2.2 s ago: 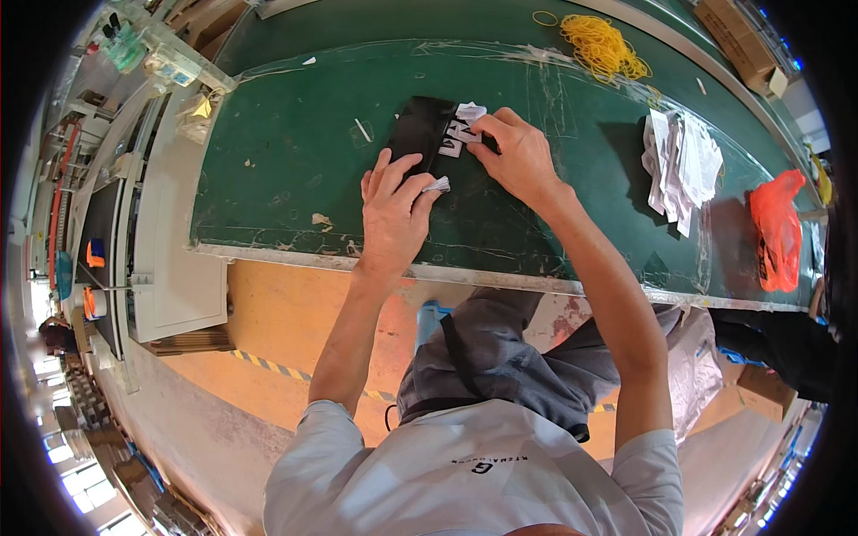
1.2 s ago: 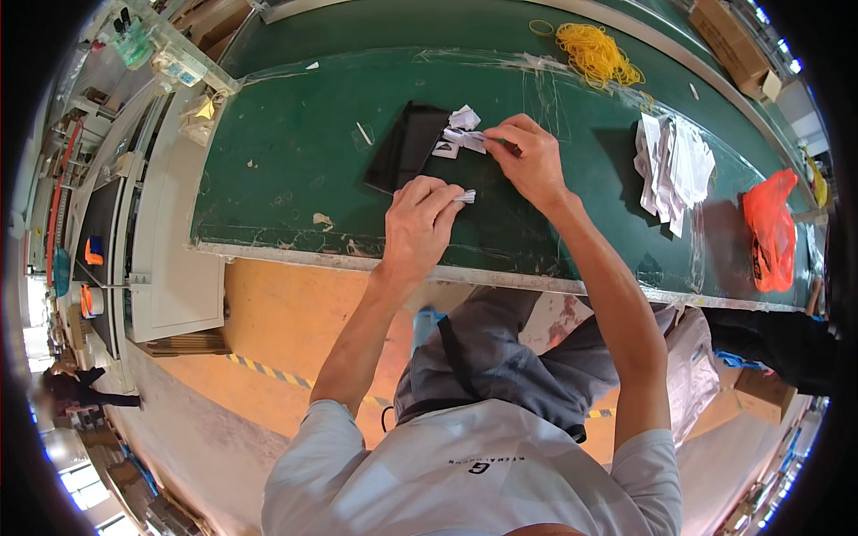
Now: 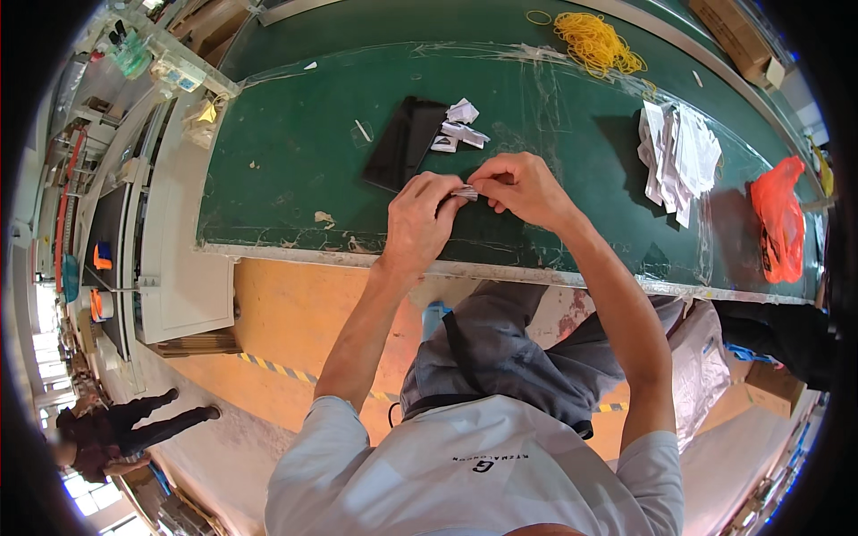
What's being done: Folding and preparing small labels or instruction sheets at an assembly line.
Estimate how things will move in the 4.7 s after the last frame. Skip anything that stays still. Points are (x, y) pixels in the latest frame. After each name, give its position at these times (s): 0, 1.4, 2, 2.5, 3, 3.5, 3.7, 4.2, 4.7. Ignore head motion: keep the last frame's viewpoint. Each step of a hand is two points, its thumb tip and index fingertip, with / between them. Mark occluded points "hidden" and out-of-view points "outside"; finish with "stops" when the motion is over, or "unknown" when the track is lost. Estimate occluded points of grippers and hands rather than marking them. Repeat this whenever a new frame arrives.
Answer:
folded white label: (475, 138) (474, 177) (471, 186) hidden hidden hidden hidden hidden hidden
folded white label with black print: (444, 143) (444, 143) (444, 143) (444, 143) (444, 146) (443, 149) (453, 158) (472, 183) hidden
right hand: (479, 184)/(473, 184) (483, 173)/(472, 166) (485, 180)/(479, 174) (452, 150)/(455, 142) (456, 153)/(462, 143) (458, 149)/(463, 144) (471, 160)/(473, 153) (490, 179)/(481, 176) (487, 154)/(479, 148)

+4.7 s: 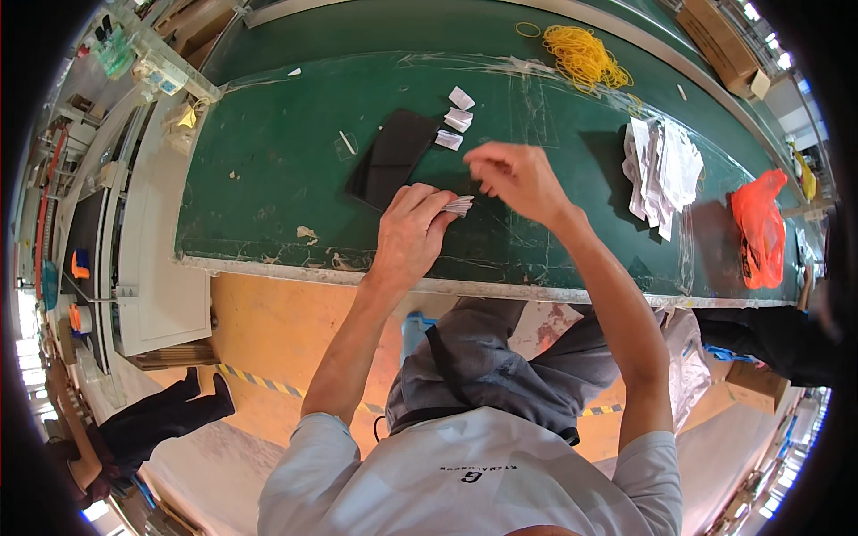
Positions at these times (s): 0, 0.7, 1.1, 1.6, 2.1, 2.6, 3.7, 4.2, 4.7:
folded white label: (449, 139) (447, 142) (463, 177) (460, 193) hidden hidden hidden hidden hidden
folded white label: (459, 118) (459, 118) (459, 118) (459, 118) (459, 118) (459, 118) (465, 178) (469, 174) (466, 189)
right hand: (475, 169)/(467, 163) (457, 151)/(463, 144) (473, 174)/(470, 169) (471, 186)/(469, 187) (463, 184)/(460, 181) (433, 174)/(439, 142) (481, 169)/(474, 168) (474, 168)/(471, 166) (470, 185)/(469, 188)

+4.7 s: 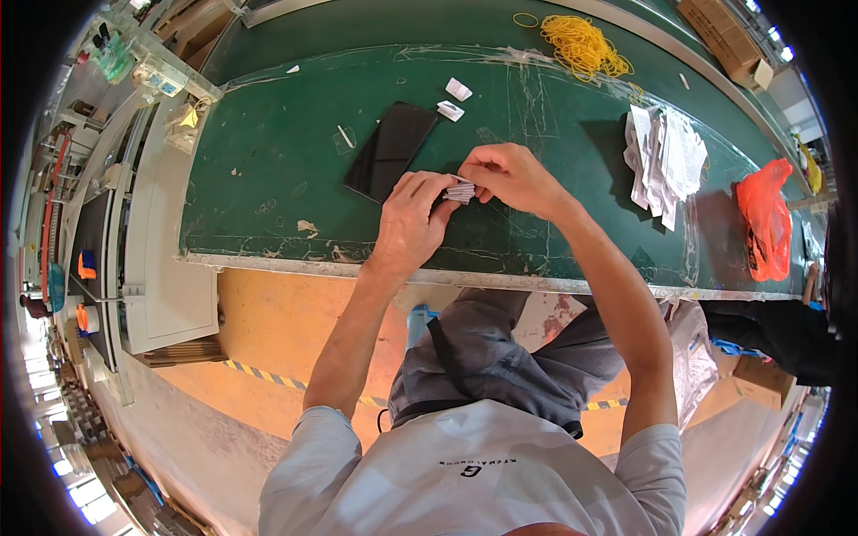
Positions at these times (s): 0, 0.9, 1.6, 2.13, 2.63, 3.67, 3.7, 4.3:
folded white label: (450, 111) (447, 109) (466, 177) (467, 179) hidden hidden hidden hidden
folded white label: (459, 88) (459, 88) (459, 88) (459, 88) (459, 88) (467, 162) (467, 167) (464, 176)
right hand: (468, 176)/(467, 179) (448, 110)/(461, 106) (478, 174)/(471, 172) (476, 170)/(468, 168) (474, 178)/(469, 179) (478, 158)/(476, 160) (474, 165)/(472, 165) (475, 167)/(465, 164)

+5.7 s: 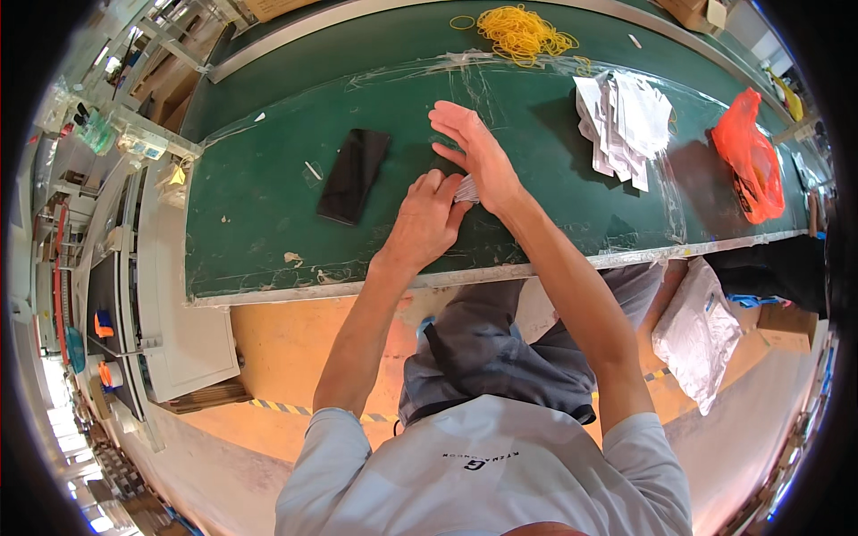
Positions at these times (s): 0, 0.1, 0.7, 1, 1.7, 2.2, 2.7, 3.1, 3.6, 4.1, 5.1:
stack of folded white labels: (466, 190) (465, 191) (469, 187) (465, 185) (467, 182) (468, 180) (481, 175) (489, 150) (498, 149) (488, 140) (488, 146)
yellow rubber band: hidden hidden hidden hidden hidden (581, 62) (581, 62) (581, 62) (582, 72) (580, 55) (507, 140)
left hand: (464, 204)/(461, 178) (464, 203)/(460, 178) (463, 199)/(461, 177) (463, 203)/(458, 179) (455, 204)/(452, 188) (467, 192)/(464, 174) (485, 184)/(481, 169) (487, 159)/(484, 141) (498, 161)/(493, 144) (485, 148)/(490, 134) (481, 148)/(495, 136)
right hand: (466, 117)/(435, 109) (470, 116)/(440, 109) (466, 136)/(450, 120) (465, 198)/(474, 163) (450, 202)/(453, 188) (471, 189)/(470, 166) (486, 180)/(487, 164) (516, 129)/(517, 118) (589, 76)/(598, 74) (584, 55)/(587, 53) (509, 147)/(512, 128)

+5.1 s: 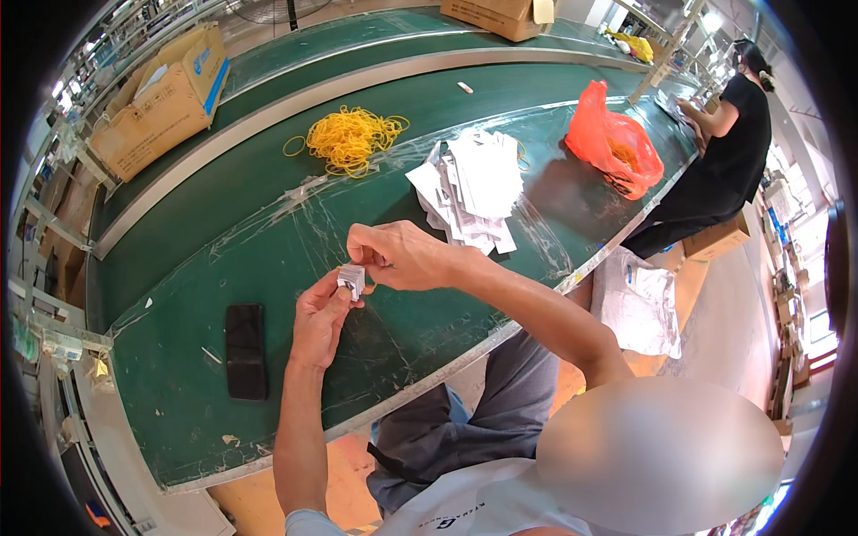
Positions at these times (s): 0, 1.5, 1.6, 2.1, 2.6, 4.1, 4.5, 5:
stack of folded white labels: (351, 280) (374, 291) (386, 289) (382, 282) (367, 271) (356, 271) (351, 268) (349, 267)
yellow rubber band: (365, 273) (398, 276) (410, 288) (393, 300) (372, 306) (348, 293) (369, 291) (348, 300)
left hand: (346, 287)/(355, 265) (367, 303)/(381, 285) (377, 299)/(390, 285) (383, 295)/(384, 282) (366, 284)/(362, 266) (360, 280)/(359, 269) (353, 278)/(354, 265) (335, 274)/(345, 261)
right hand: (371, 272)/(366, 255) (407, 263)/(411, 277) (417, 284)/(420, 293) (410, 330)/(378, 293) (402, 351)/(384, 332) (371, 317)/(375, 303) (397, 309)/(392, 289) (383, 331)/(369, 318)

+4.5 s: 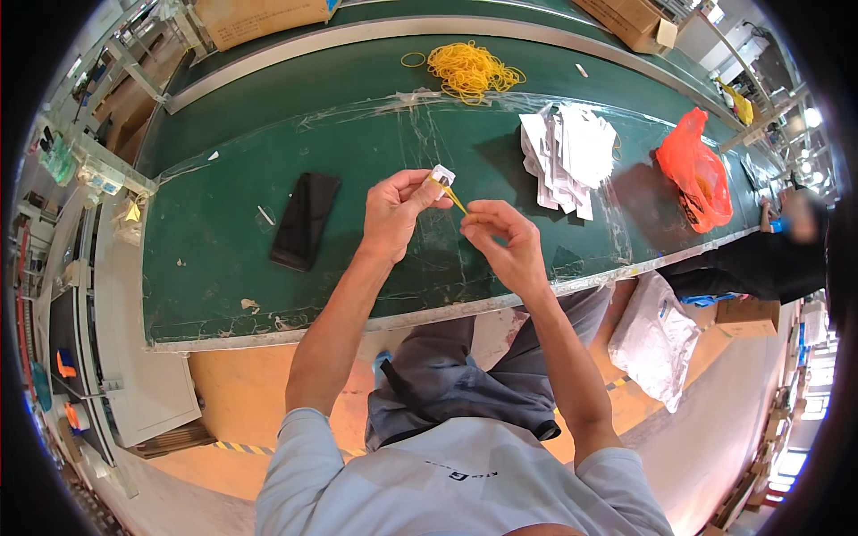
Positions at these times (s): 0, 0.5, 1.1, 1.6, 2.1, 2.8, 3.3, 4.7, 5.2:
stack of folded white labels: (441, 177) (439, 175) (459, 188) (458, 184) (457, 180) (469, 208) (462, 211) (303, 165) (303, 165)
yellow rubber band: (454, 200) (443, 193) (465, 213) (460, 198) (455, 183) (469, 206) hidden (303, 165) (303, 165)
left hand: (441, 184)/(443, 176) (425, 176)/(435, 170) (446, 198)/(448, 181) (443, 200)/(442, 185) (453, 193)/(446, 171) (475, 231)/(470, 185) (472, 224)/(467, 189) (274, 168)/(278, 142) (444, 183)/(457, 167)
right hand: (470, 229)/(472, 209) (455, 240)/(450, 221) (465, 201)/(471, 211) (441, 202)/(453, 194) (497, 206)/(494, 189) (484, 191)/(456, 198) (471, 196)/(460, 187) (541, 479)/(658, 482) (589, 214)/(587, 211)

